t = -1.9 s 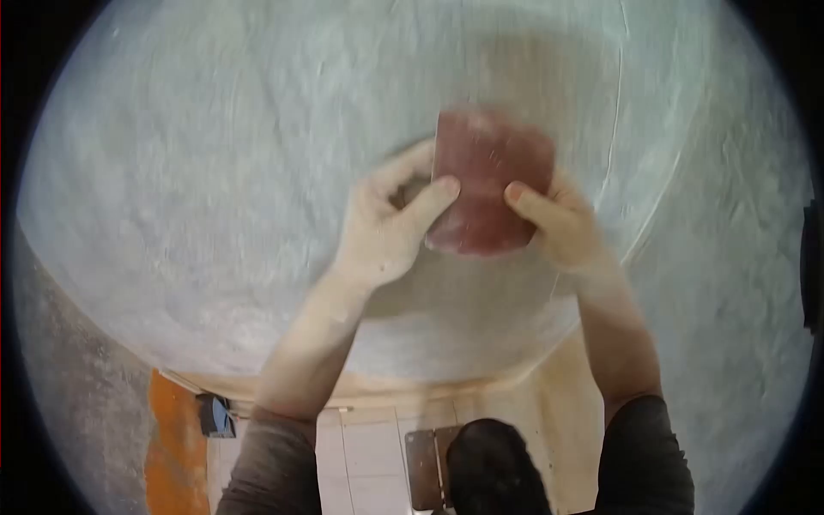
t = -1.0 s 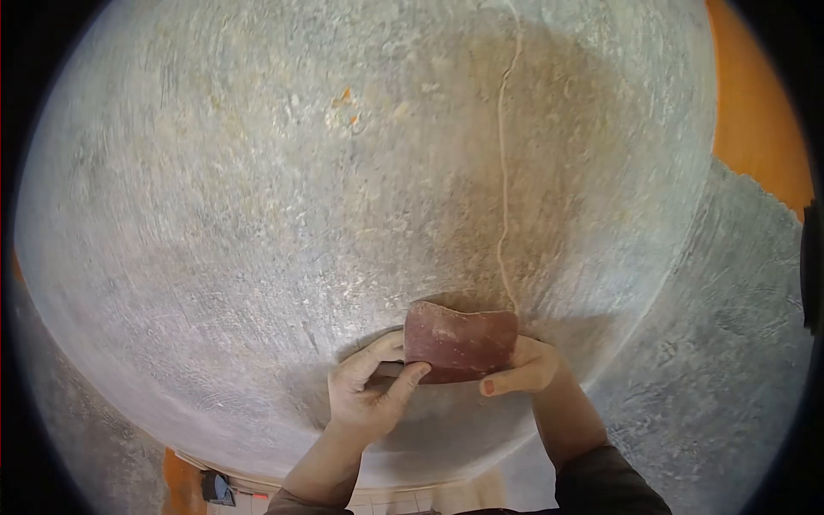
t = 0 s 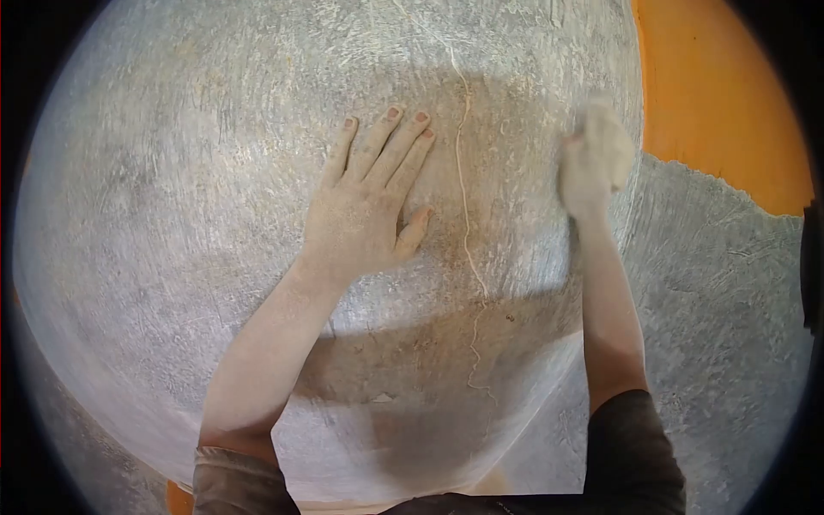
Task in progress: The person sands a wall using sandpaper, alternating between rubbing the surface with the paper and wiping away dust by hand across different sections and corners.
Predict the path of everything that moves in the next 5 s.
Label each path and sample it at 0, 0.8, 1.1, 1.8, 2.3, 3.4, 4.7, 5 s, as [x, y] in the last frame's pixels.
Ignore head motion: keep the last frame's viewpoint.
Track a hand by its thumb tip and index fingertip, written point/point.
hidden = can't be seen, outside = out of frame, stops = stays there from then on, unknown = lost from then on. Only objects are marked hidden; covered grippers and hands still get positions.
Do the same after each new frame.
sandpaper sheet: [605, 145] [459, 138] [469, 69] [322, 171] [297, 237] [344, 174] [488, 207] [598, 105]
left hand: [423, 203]/[424, 128] [373, 250]/[357, 174] [325, 275]/[298, 209] [236, 290]/[183, 254] [243, 349]/[196, 322] [239, 357]/[183, 348] [374, 191]/[368, 107] [394, 182]/[402, 95]
right hand: [549, 142]/[565, 121] [447, 174]/[435, 121] [425, 113]/[427, 81] [304, 197]/[287, 186] [298, 257]/[276, 243] [333, 217]/[299, 172] [439, 266]/[465, 189] [535, 112]/[586, 83]

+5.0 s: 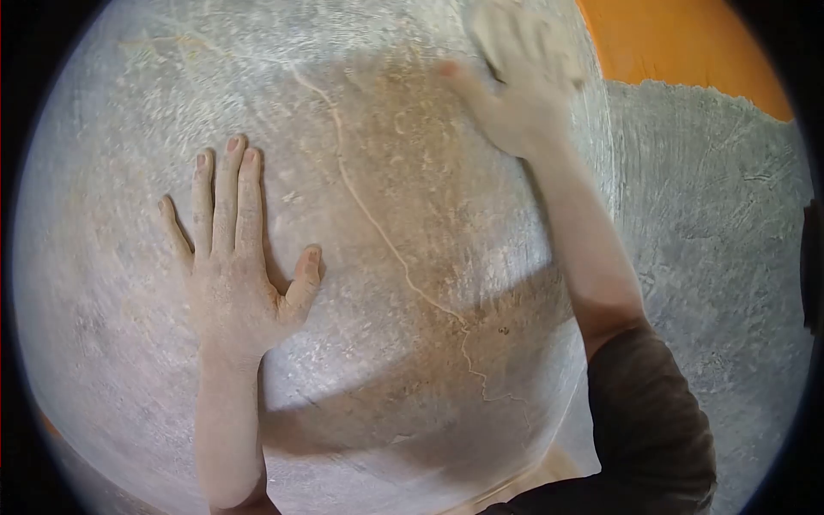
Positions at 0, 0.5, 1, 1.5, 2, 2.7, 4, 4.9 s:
sandpaper sheet: [521, 41] [563, 33] [557, 34] [561, 34] outside [165, 212] outside [74, 239]
left hand: [293, 249]/[251, 152] [375, 195]/[364, 94] [430, 159]/[436, 63] [357, 160]/[333, 62] [255, 184]/[204, 106] [138, 264]/[96, 220] [138, 368]/[96, 336] [123, 422]/[96, 382]
right hand: [441, 83]/[497, 20] [491, 31]/outside [495, 47]/outside [498, 49]/[539, 3] outside [203, 290]/[126, 255] [164, 47]/outside [104, 298]/[73, 240]

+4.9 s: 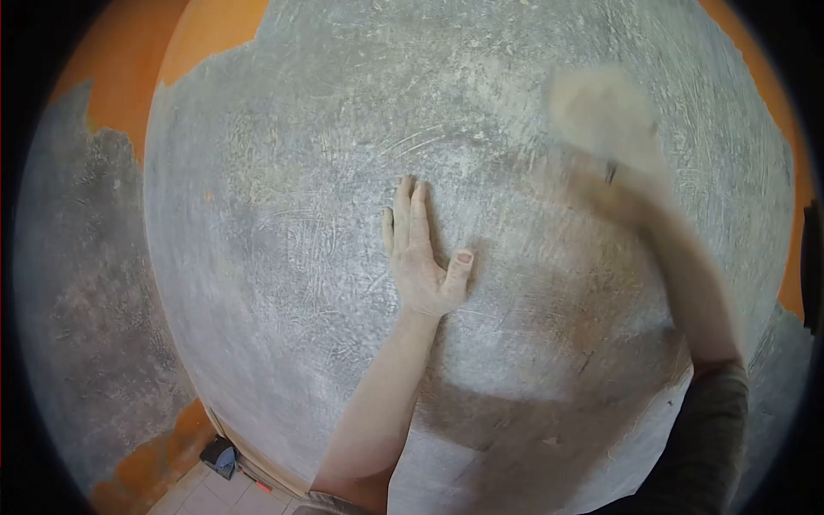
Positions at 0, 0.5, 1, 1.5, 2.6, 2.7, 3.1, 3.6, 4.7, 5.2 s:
sandpaper sheet: [603, 118] [603, 89] [523, 66] [623, 104] [776, 195] [763, 219] [791, 200] [779, 194] [657, 119] [633, 97]
left hand: [472, 248]/[417, 183] [459, 247]/[405, 191] [452, 248]/[393, 198] [459, 257]/[422, 214] [693, 226]/[706, 168] [709, 215]/[722, 161] [731, 202]/[741, 157] [733, 206]/[740, 161] [600, 143]/[581, 86] [578, 153]/[556, 99]
right hand: [572, 170]/[577, 107] [584, 64]/[587, 65] [491, 64]/[492, 70] [603, 108]/[575, 76] [763, 187]/[768, 165] [751, 223]/[753, 189] [781, 190]/[787, 168] [768, 178]/[772, 155] [646, 139]/[641, 123] [604, 116]/[615, 98]

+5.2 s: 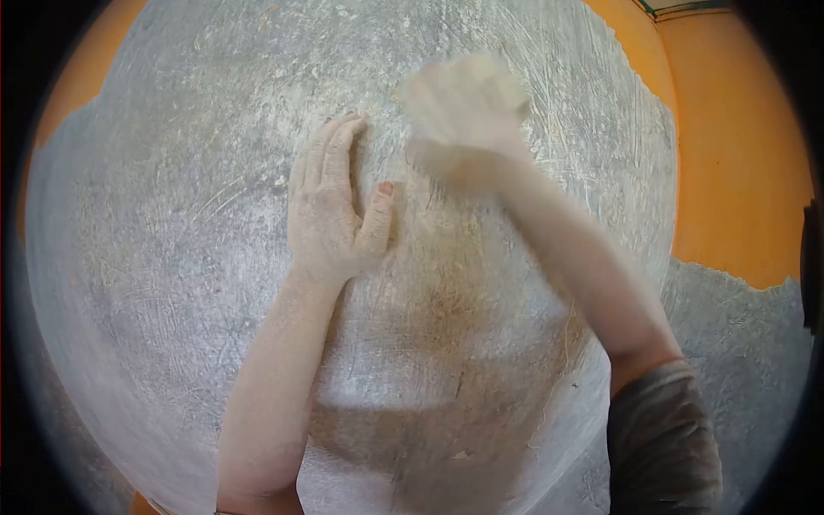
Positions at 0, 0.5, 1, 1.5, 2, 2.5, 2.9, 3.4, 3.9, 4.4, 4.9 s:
sandpaper sheet: [463, 97] [434, 72] [445, 40] [482, 50] [559, 98] [660, 185] [669, 246] [661, 250] [664, 141] [668, 135] [647, 113]
left hand: [385, 179]/[357, 122] [353, 184]/[309, 120] [307, 197]/[275, 135] [348, 193]/[304, 128] [374, 201]/[355, 134] [518, 211]/[525, 140] [606, 196]/[615, 148] [619, 176]/[625, 132] [611, 174]/[607, 120] [592, 172]/[580, 105] [551, 166]/[530, 92]
right hand: [427, 125]/[442, 102] [396, 101]/[415, 91] [388, 60]/[410, 40] [412, 66]/[447, 35] [517, 99]/[538, 75] [633, 162]/[654, 148] [639, 251]/[662, 221] [633, 257]/[653, 223] [635, 136]/[639, 108] [652, 127]/[648, 108] [622, 99]/[627, 76]

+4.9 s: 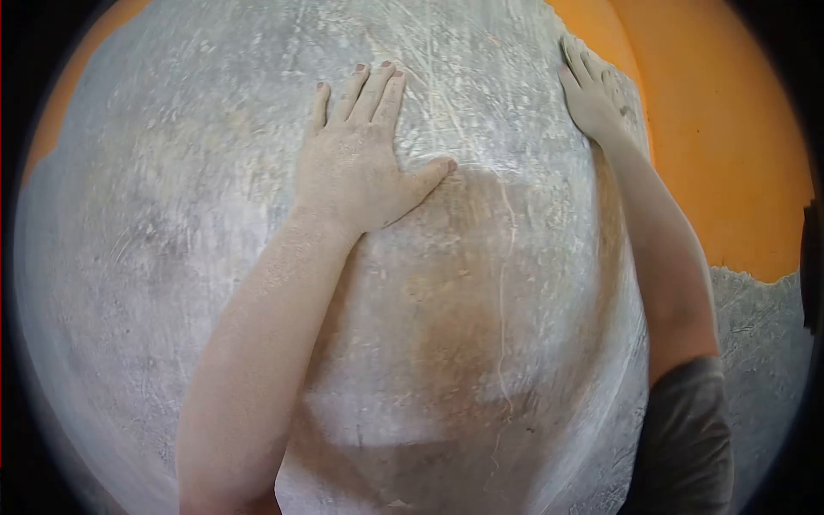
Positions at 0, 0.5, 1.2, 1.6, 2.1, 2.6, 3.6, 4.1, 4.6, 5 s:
sandpaper sheet: [595, 80] [539, 124] [234, 270] [197, 137] [195, 158] [421, 180] [632, 251] [642, 232] [634, 282] [601, 340]
left hand: [440, 161]/[394, 72] [298, 227]/[273, 127] [195, 357]/[160, 298] [178, 414]/[139, 377] [182, 404]/[138, 362] [199, 397]/[156, 351] [495, 372]/[503, 302] [551, 311]/[571, 250] [574, 305]/[588, 252] [506, 359]/[523, 304]
right hand: [558, 67]/[562, 40] [505, 134]/[493, 98] [219, 293]/[210, 256] [176, 136]/[187, 154] [182, 203]/[175, 160] [387, 209]/[379, 155] [594, 241]/[618, 212] [608, 238]/[632, 205] [595, 292]/[623, 257] [565, 356]/[583, 315]

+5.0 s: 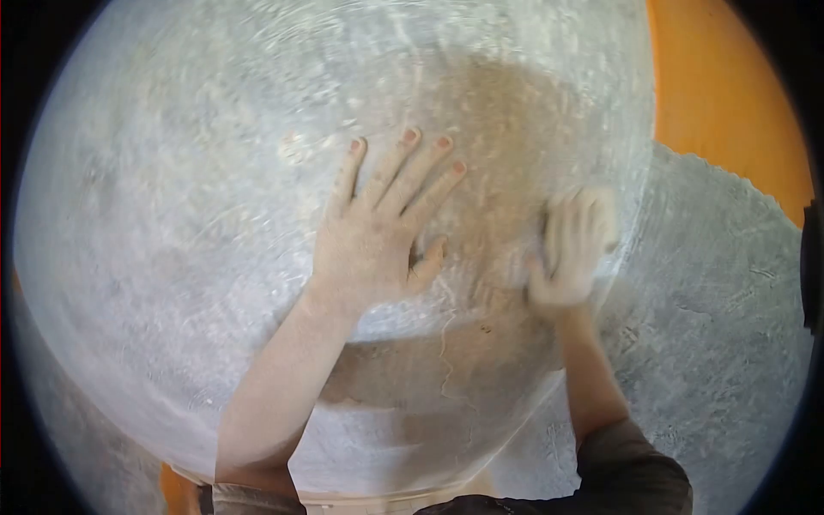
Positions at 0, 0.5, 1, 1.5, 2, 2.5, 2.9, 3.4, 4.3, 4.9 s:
sandpaper sheet: [579, 229] [399, 161] [170, 201] [94, 258] [82, 261] [81, 240] [87, 286] [88, 322] [102, 231] [295, 206]
left hand: [432, 234]/[450, 164] [250, 280]/[203, 231] [172, 317]/[134, 290] unknown
right hand: [532, 243]/[555, 193] [350, 222]/[339, 163] [176, 241]/[156, 203] [93, 264]/[97, 267] [73, 251]/[80, 255] [84, 234]/[79, 257] [78, 261]/[81, 277] [79, 298]/[81, 317] [105, 226]/[88, 213] [304, 202]/[279, 171]

